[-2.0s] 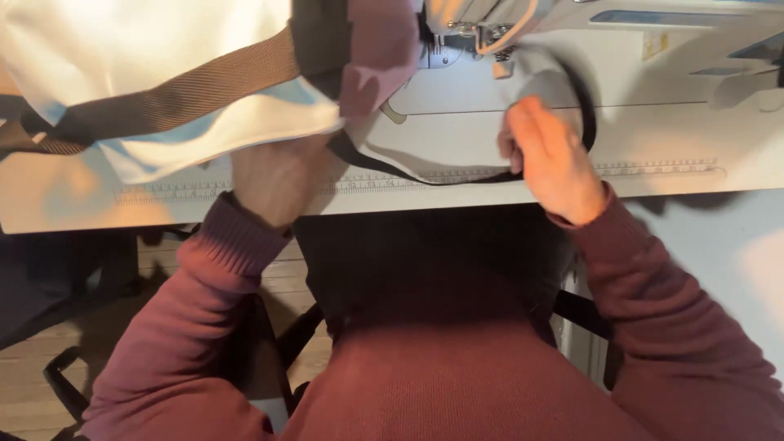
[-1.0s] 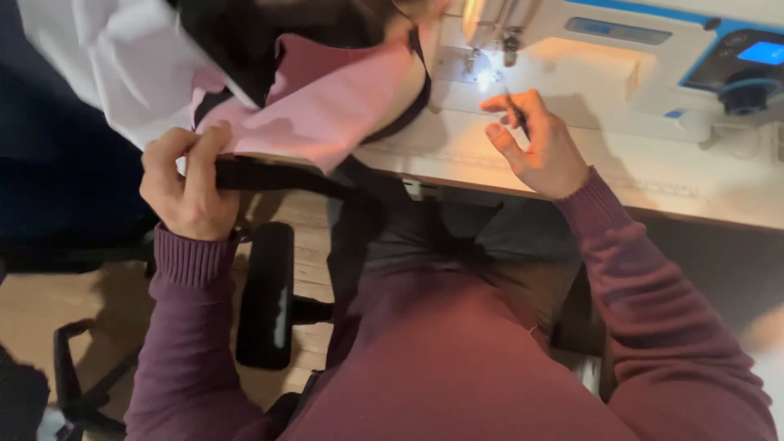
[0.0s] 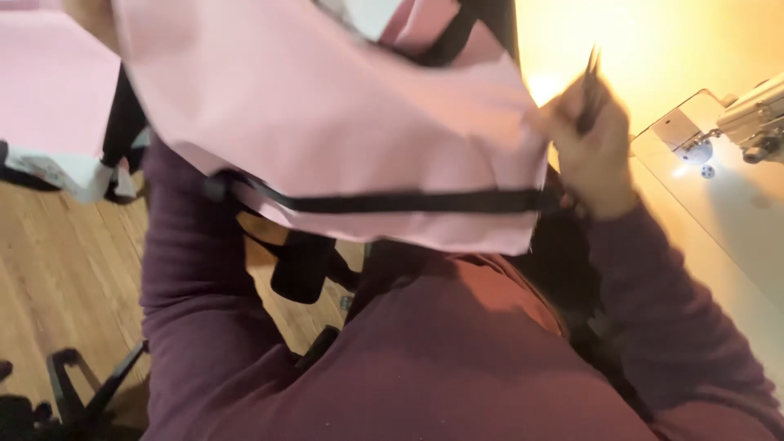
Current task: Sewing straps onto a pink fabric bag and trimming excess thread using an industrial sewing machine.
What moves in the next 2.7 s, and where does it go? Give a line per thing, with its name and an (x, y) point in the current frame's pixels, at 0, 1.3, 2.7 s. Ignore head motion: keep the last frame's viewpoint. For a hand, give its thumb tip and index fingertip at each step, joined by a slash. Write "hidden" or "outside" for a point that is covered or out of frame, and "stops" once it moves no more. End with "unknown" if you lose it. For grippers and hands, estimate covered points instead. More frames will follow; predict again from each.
pink fabric bag with black straps: (343, 135) (410, 180) (407, 195)
black thread snips: (589, 88) (572, 111) (650, 183)
right hand: (519, 125)/(549, 126) (561, 116)/(579, 118) (647, 191)/(668, 200)

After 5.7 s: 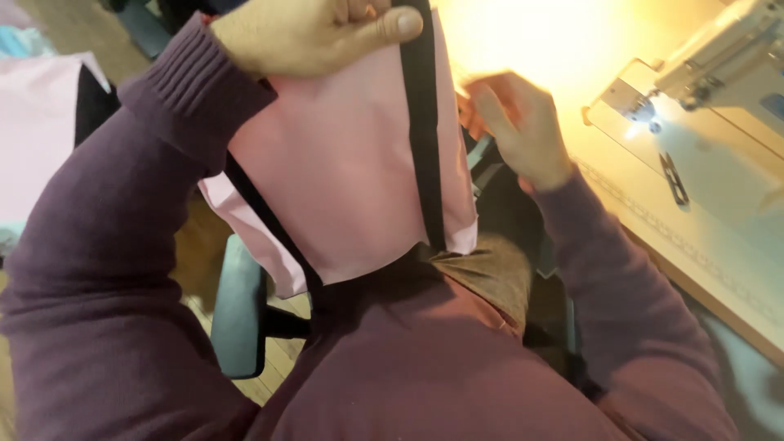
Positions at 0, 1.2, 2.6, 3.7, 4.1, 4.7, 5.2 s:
pink fabric bag with black straps: (349, 172) (399, 179) (363, 192) (368, 187) (369, 193) (373, 206) (368, 198)
left hand: (403, 22)/(348, 39) (372, 113)/(363, 104) (318, 88)/(318, 59) (321, 106)/(304, 92) (312, 107)/(312, 103) (311, 111)/(297, 107) (243, 60)/(237, 59)
right hand: (476, 104)/(465, 110) (549, 103)/(554, 98) (367, 77)/(368, 84) (355, 84)/(356, 90) (356, 92)/(353, 98) (352, 108)/(351, 114) (367, 113)/(365, 117)

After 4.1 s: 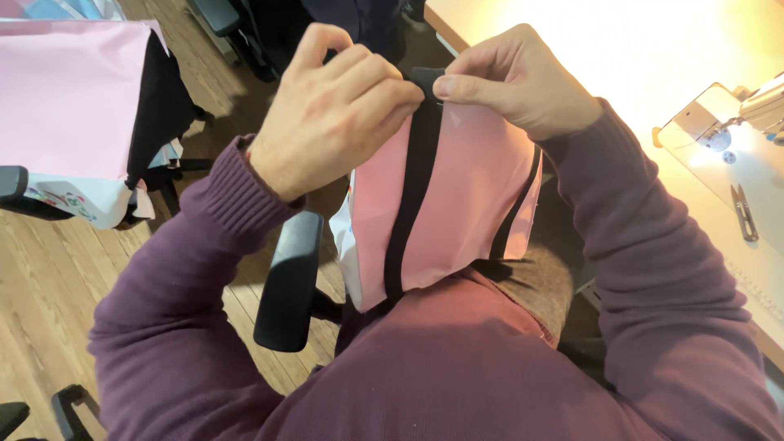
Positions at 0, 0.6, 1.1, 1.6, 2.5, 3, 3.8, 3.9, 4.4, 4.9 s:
pink fabric bag with black straps: (443, 196) (445, 209) (441, 201) (504, 136) (673, 301) (697, 364) (553, 225) (525, 221) (426, 221) (380, 217)
left hand: (402, 103)/(405, 98) (398, 106)/(387, 100) (339, 47)/(335, 46) outside outside outside (635, 215)/(659, 153) (590, 185)/(630, 133) (452, 62)/(493, 86) (400, 99)/(420, 90)
right hand: (443, 91)/(437, 96) (438, 107)/(433, 113) (456, 114)/(450, 118) (502, 218)/(514, 216) (631, 389)/(597, 363) (643, 420)/(632, 422) (653, 222)/(648, 224) (628, 189)/(623, 194) (509, 107)/(504, 100) (433, 139)/(417, 122)

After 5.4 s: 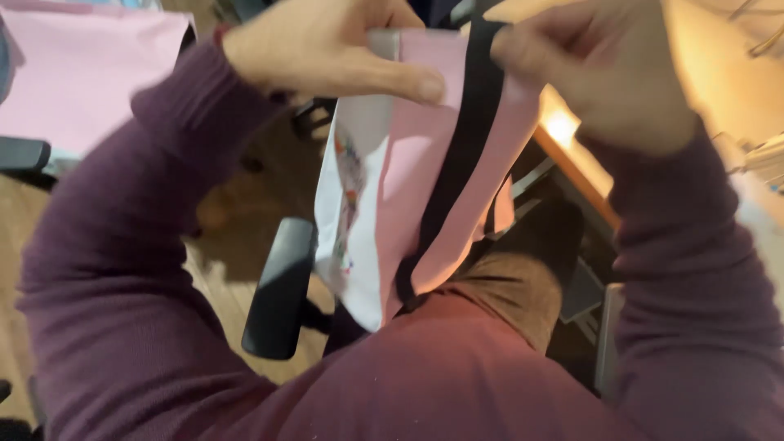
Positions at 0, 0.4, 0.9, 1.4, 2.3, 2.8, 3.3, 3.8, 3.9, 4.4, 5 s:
pink fabric bag with black straps: (423, 172) (461, 175) (468, 179) (487, 191) (508, 185) (528, 204) (489, 202) (562, 242) (567, 248) (604, 245) (599, 251)
left hand: (431, 51)/(424, 59) (423, 99)/(402, 78) (370, 195)/(355, 195) (482, 45)/(490, 27) (532, 66)/(544, 53) (573, 84)/(584, 75) (531, 81)/(498, 62) (643, 163)/(620, 151) (653, 179)/(635, 167) (677, 190)/(662, 185) (667, 192)/(656, 182)
right hand: (510, 56)/(505, 68) (492, 82)/(489, 89) (495, 80)/(489, 83) (535, 31)/(526, 31) (566, 34)/(559, 37) (594, 74)/(588, 79) (594, 157)/(614, 174) (674, 235)/(670, 252) (685, 243)/(695, 257) (651, 221)/(669, 218) (635, 238)/(687, 206)

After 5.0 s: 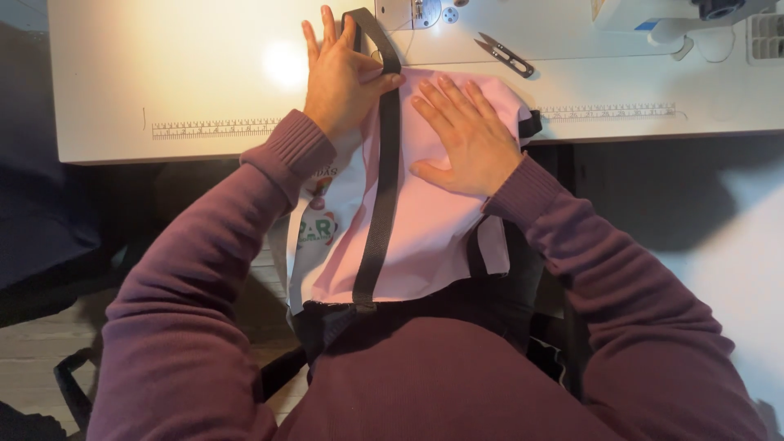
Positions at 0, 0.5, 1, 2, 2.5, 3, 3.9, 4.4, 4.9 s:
pink fabric bag with black straps: (410, 202) (417, 235) (404, 261) (395, 237) (380, 316) (497, 201) (476, 193) (476, 189) (481, 188)
black thread snips: (505, 55) (505, 55) (505, 55) (505, 55) (505, 55) (505, 55) (505, 55) (473, 20) hidden
left hand: (396, 84)/(380, 82) (411, 174)/(396, 167) (383, 206)/(372, 192) (345, 130)/(348, 118) (266, 282)/(271, 267) (371, 51)/(378, 53) (400, 53)/(395, 51) (399, 53)/(401, 46) (402, 51)/(405, 43)
right hand: (417, 167)/(417, 97) (481, 67)/(442, 31) (515, 133)/(510, 110) (457, 149)/(469, 100) (509, 204)/(518, 202) (568, 48)/(599, 48) (558, 45)/(585, 82) (491, 44)/(486, 9) (563, 64)/(580, 60)

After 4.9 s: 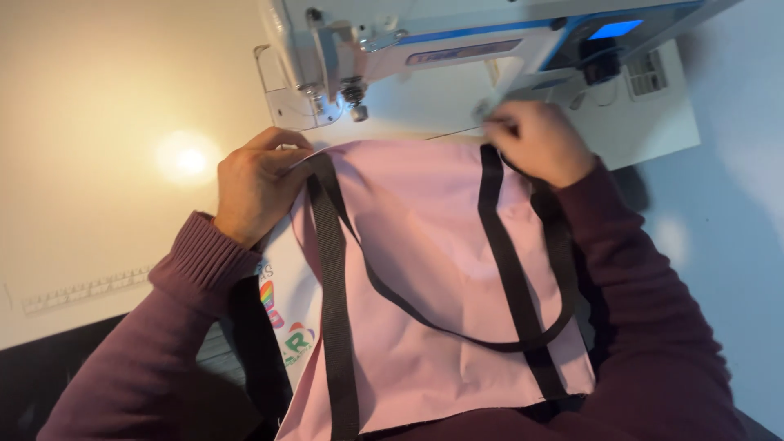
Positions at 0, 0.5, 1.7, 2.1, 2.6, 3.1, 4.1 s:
pink fabric bag with black straps: (429, 288) (426, 278) (420, 287) (411, 282) (417, 285) (420, 275) (413, 269)
left hand: (312, 163)/(312, 154) (315, 160)/(313, 154) (314, 150)/(311, 151) (310, 152)/(317, 156) (310, 156)/(301, 148) (312, 158)/(293, 155) (299, 188)/(306, 153)
right hand: (477, 138)/(492, 129) (512, 127)/(519, 118) (365, 275)/(358, 258) outside/(369, 389) (415, 430)/(386, 418) (328, 247)/(317, 207) (328, 243)/(317, 194)

